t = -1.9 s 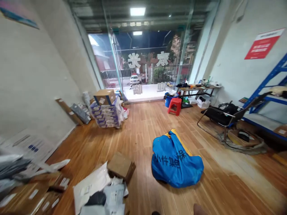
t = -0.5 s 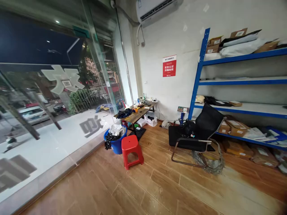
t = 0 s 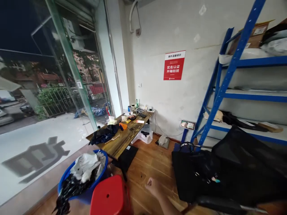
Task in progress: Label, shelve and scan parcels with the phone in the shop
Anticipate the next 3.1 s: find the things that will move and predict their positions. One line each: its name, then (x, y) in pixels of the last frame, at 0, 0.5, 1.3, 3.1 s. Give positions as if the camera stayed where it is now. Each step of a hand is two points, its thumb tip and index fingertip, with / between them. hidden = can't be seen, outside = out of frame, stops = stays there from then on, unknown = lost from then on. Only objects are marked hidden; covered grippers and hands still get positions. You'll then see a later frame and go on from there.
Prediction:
right hand: (145, 184)/(148, 183) (144, 122)/(146, 120) (138, 116)/(137, 114) (137, 109)/(136, 112)

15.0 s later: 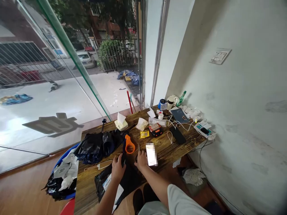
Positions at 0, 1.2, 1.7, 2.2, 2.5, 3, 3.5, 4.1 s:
black plastic parcel with white label: (115, 184) (118, 182) (118, 182) (116, 183) (119, 187) (114, 202) (114, 199) (113, 199)
black marker pen: hidden (174, 133) (147, 184) (123, 206) (123, 206) outside outside outside
left hand: (122, 164)/(121, 155) (172, 139)/(164, 130) (151, 213)/(147, 197) outside outside outside outside outside
right hand: (135, 163)/(138, 153) (168, 135)/(170, 137) (139, 195)/(143, 197) (114, 208)/(116, 203) (109, 214)/(113, 207) outside outside outside

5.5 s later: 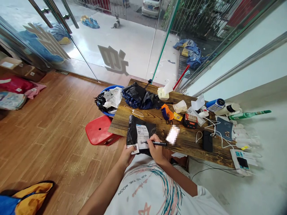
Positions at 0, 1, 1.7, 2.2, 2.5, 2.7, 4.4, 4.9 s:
black plastic parcel with white label: (141, 135) hidden (146, 127) (146, 127) (148, 127) (141, 130) (132, 136) (132, 136)
black marker pen: (157, 143) (161, 135) (152, 144) (166, 152) (220, 140) hidden hidden hidden
right hand: (149, 139)/(151, 143) (162, 132)/(157, 131) (153, 145)/(152, 143) (166, 154)/(163, 152) (226, 144)/(223, 141) (233, 132)/(232, 131) unknown

